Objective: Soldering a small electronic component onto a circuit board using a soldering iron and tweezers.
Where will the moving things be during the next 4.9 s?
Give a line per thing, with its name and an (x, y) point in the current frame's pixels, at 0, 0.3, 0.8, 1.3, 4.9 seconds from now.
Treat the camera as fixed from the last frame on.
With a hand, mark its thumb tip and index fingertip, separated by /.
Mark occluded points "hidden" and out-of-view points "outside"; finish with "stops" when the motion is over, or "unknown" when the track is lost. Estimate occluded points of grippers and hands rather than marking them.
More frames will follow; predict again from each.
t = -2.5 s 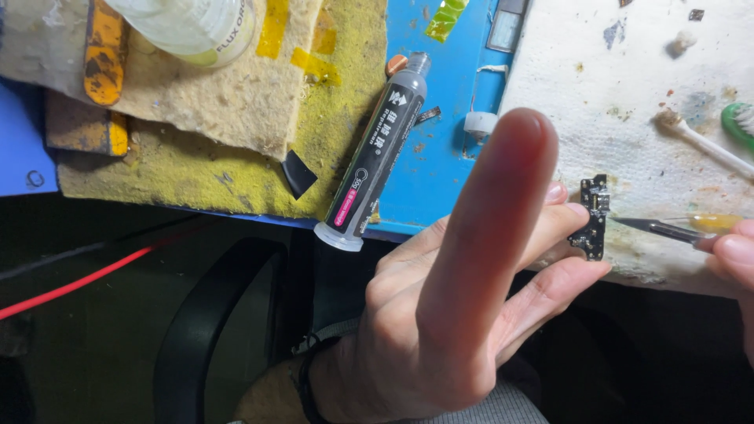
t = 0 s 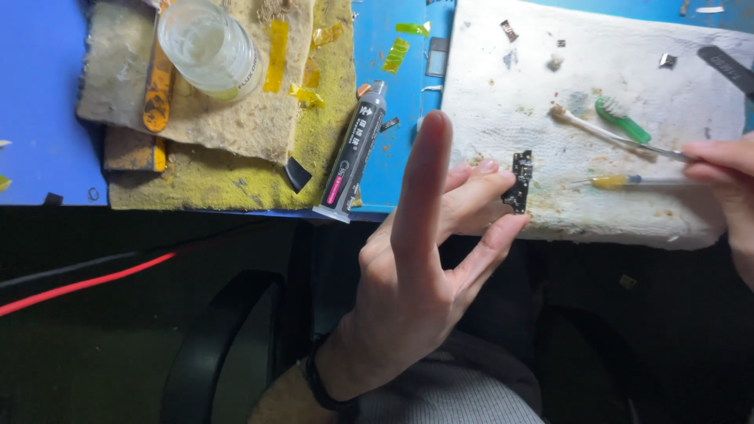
small black circuit board: (520, 181) (527, 196) (550, 216) (589, 192) (556, 147)
thin pointed metal tool: (666, 152) (660, 184) outside (718, 103) hidden
thin syringe with yellow needle hub: (636, 180) (638, 186) outside (703, 88) hidden
left hand: (524, 215)/(438, 136) (525, 217)/(440, 139) (535, 228)/(468, 138) (547, 216)/(567, 64) (519, 138)/(503, 161)
right hand: (709, 163)/(691, 151) (682, 180)/(676, 159) outside outside (645, 240)/(621, 183)

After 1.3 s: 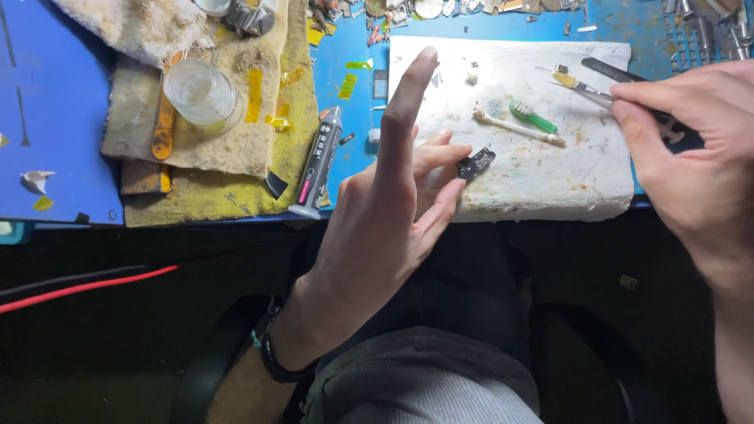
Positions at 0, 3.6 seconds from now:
small black circuit board: (476, 164) (461, 138)
left hand: (464, 192)/(424, 74) (434, 135)/(430, 155)
right hand: (624, 94)/(622, 87) (572, 215)/(549, 171)

